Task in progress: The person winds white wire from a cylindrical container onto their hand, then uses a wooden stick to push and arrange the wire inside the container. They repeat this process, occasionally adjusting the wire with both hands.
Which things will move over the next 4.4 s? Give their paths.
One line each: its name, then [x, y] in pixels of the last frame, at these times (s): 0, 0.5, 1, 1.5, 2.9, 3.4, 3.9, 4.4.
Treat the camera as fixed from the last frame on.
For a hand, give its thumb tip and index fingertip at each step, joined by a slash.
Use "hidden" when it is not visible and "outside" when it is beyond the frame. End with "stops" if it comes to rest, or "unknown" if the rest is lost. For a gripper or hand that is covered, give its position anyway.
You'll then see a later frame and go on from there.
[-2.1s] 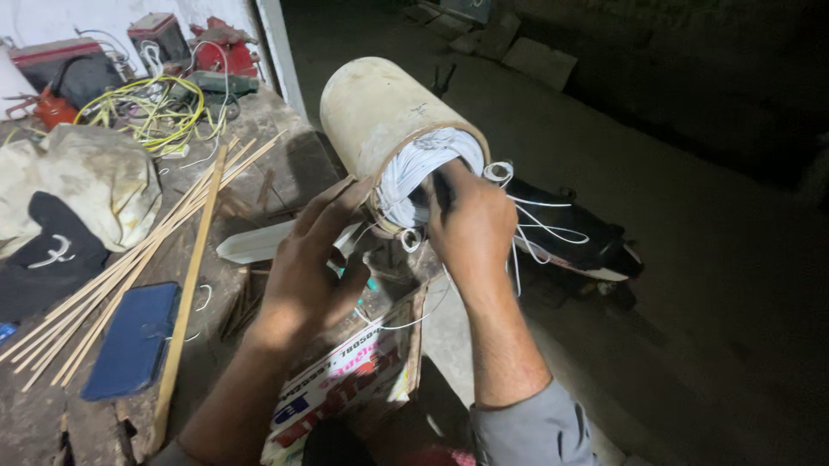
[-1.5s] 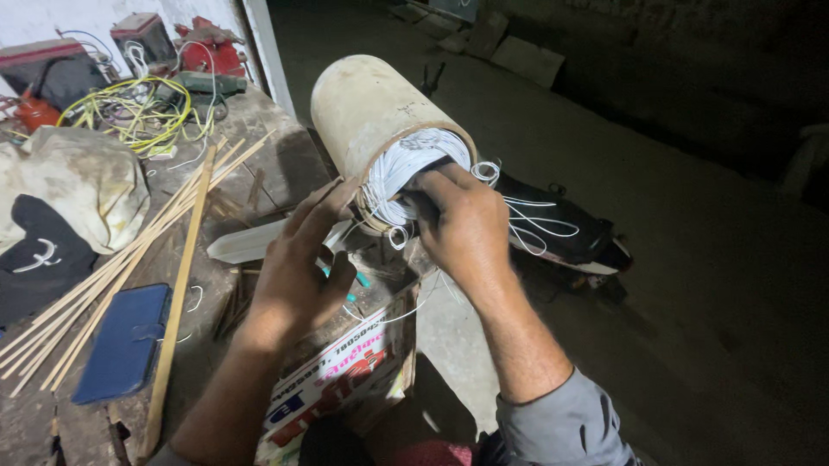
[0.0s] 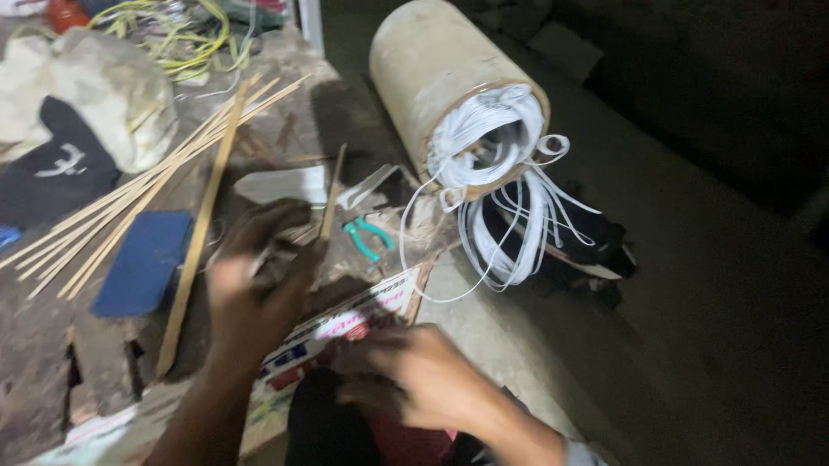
metal swivel tray: hidden [390, 135] [390, 135] [390, 135] [390, 135] [390, 135] [390, 135] [402, 162]
loose coil of white wire: [508, 233] [508, 233] [508, 250] [505, 243] [507, 236] stops
left hand: [323, 245]/[306, 202] [429, 249]/[408, 218] [494, 169]/[482, 156] [502, 177]/[477, 156] [479, 253]/[463, 218] [486, 251]/[467, 223] [380, 150]/[367, 90] [383, 154]/[360, 105]
right hand: [366, 386]/[354, 362] [509, 197]/[508, 202] [486, 152]/[489, 146] [492, 176]/[506, 151] [511, 192]/[490, 159] [519, 280]/[529, 273] [453, 426]/[458, 423] [432, 440]/[434, 430]

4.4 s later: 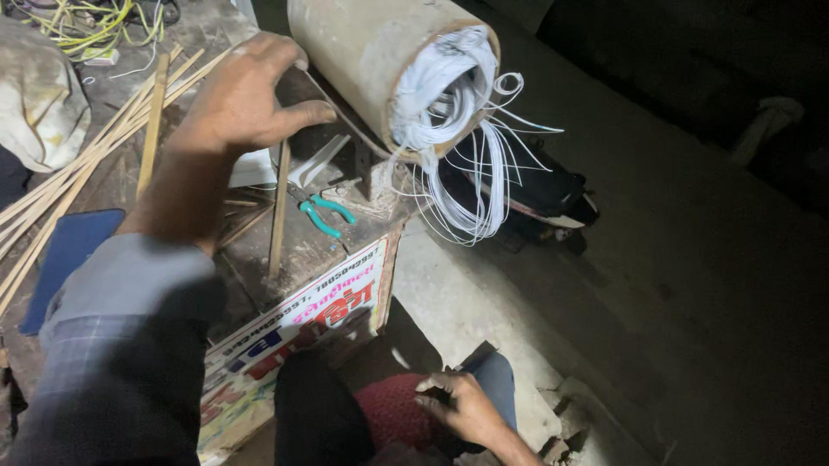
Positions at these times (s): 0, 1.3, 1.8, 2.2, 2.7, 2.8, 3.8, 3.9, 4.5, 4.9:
beige cylindrical motor stator with white windings: [392, 58] [372, 16] [377, 17] [381, 15] [384, 21] [383, 24] [373, 17] [370, 11] [369, 0] outside
metal swivel tray: [350, 123] [418, 133] [372, 135] [372, 135] [372, 135] [372, 135] [372, 135] [372, 135] [372, 135] hidden
left hand: [330, 117]/[295, 64] [363, 96]/[349, 63] [367, 77]/outside [367, 91]/outside [364, 93]/outside [361, 93]/[305, 1] [370, 89]/[310, 15] [382, 81]/outside [396, 55]/outside [402, 32]/outside
right hand: [420, 402]/[421, 391] [440, 198]/[450, 181] [371, 128]/[373, 95] [369, 137]/[371, 107] [391, 161]/[365, 110] [399, 168]/[371, 118] [408, 109]/[428, 96] [414, 93]/[461, 28] [420, 80]/[446, 14] [431, 58]/[450, 25]

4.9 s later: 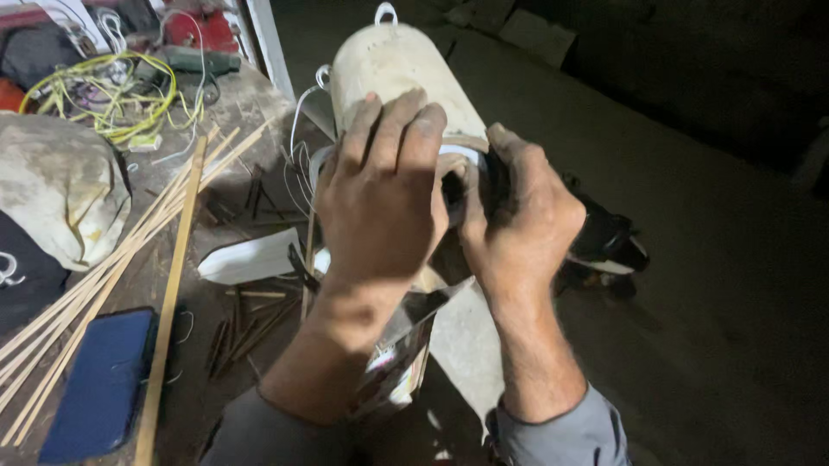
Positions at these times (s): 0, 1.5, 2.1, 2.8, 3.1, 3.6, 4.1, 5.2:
beige cylindrical motor stator with white windings: [405, 106] [408, 136] [432, 137] [448, 150] [447, 170] [445, 210] [432, 145] [441, 204]
metal swivel tray: hidden [406, 259] [415, 219] [419, 217] [398, 220] [403, 229] [342, 194] hidden
short wooden wedge stick: hidden hidden hidden hidden hidden hidden outside [450, 241]
left hand: [444, 146]/[436, 104] [318, 220]/[297, 154] [299, 173]/[289, 122] [319, 293]/[316, 274] [290, 299]/[289, 275] [338, 324]/[309, 289] [567, 241]/[516, 130] [412, 301]/[381, 177]
right hand: [476, 166]/[498, 135] [534, 198]/[548, 173] [546, 159]/[530, 161] [545, 187]/[550, 199] [523, 232]/[540, 245] [556, 332]/[578, 328] outside [478, 296]/[470, 251]

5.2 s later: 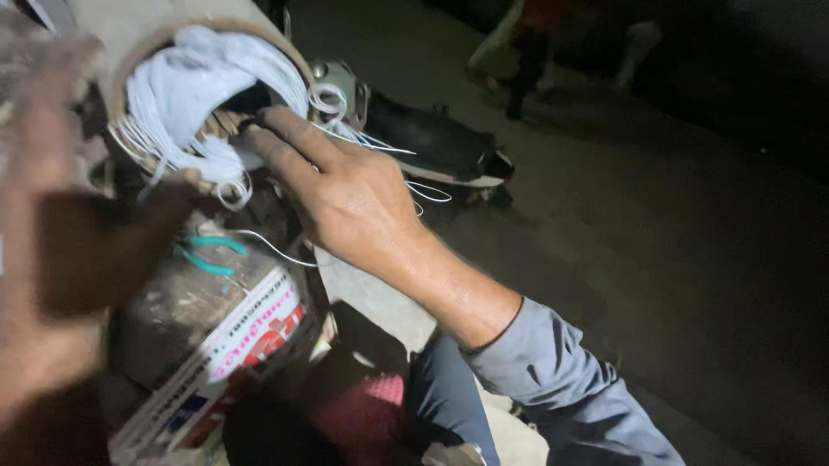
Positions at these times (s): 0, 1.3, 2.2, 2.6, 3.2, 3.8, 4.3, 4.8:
folded white insulation sheet: [144, 200] [144, 200] [240, 310] [313, 363] [291, 366] [317, 268] [255, 149] [246, 143]
left hand: [203, 189]/[91, 38] [150, 251]/[111, 230] [237, 386]/[246, 366] [339, 411]/[346, 376] [269, 378]/[271, 362] [248, 334]/[237, 309] [290, 255]/[236, 184] [191, 225]/[163, 202]
right hand: [289, 181]/[260, 131] [371, 370]/[368, 358] [328, 378]/[318, 320] [332, 366]/[304, 365] [313, 380]/[309, 363] [366, 286]/[353, 261] [309, 178]/[288, 135] [293, 163]/[272, 130]

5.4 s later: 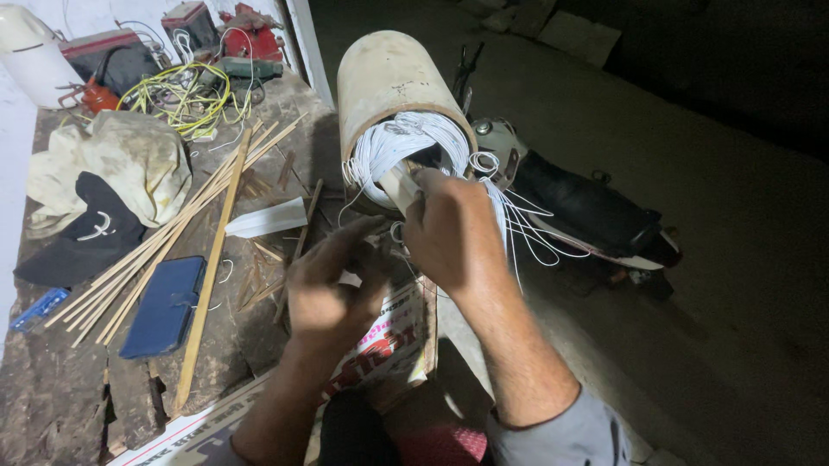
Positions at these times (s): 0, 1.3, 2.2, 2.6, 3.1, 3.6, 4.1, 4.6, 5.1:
beige cylindrical motor stator with white windings: [404, 119] [404, 119] [404, 119] [404, 119] [404, 119] [411, 119] [402, 104] [419, 127] [419, 127]
folded white insulation sheet: [268, 219] [268, 219] [277, 218] [259, 214] [442, 325] [502, 321] [513, 268] [488, 190] [469, 177]
left hand: [383, 255]/[378, 223] [346, 311]/[344, 291] [272, 240]/[266, 226] [242, 260]/[203, 220] [439, 330]/[439, 301] [388, 143]/[416, 90] [495, 123]/[492, 120] [473, 12]/[475, 17] [449, 24]/[468, 34]
right hand: [417, 202]/[415, 193] [411, 190]/[414, 167] [482, 440]/[471, 417] [467, 409]/[486, 352] [442, 363]/[440, 310] [520, 350]/[511, 328] [546, 314]/[545, 285] [531, 221]/[518, 192] [502, 207]/[484, 181]

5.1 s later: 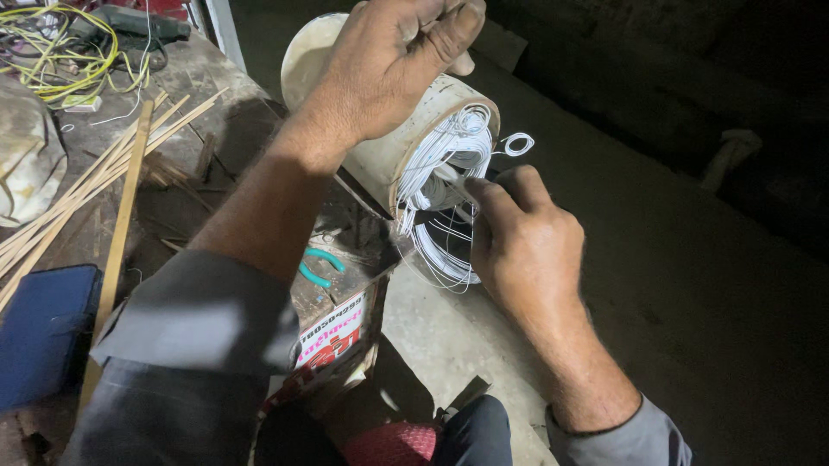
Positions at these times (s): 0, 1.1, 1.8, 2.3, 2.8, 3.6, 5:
loose coil of white wire: [443, 246] [443, 246] [443, 246] [443, 246] [443, 246] [499, 224] [467, 370]
left hand: [467, 21]/[468, 33] [485, 53]/[475, 45] [486, 73]/[473, 60] unknown
right hand: [487, 214]/[471, 187] [490, 213]/[488, 194] [506, 393]/[506, 340] [511, 387]/[512, 369] [528, 196]/[535, 176] [488, 151]/[482, 124] [562, 323]/[550, 296]

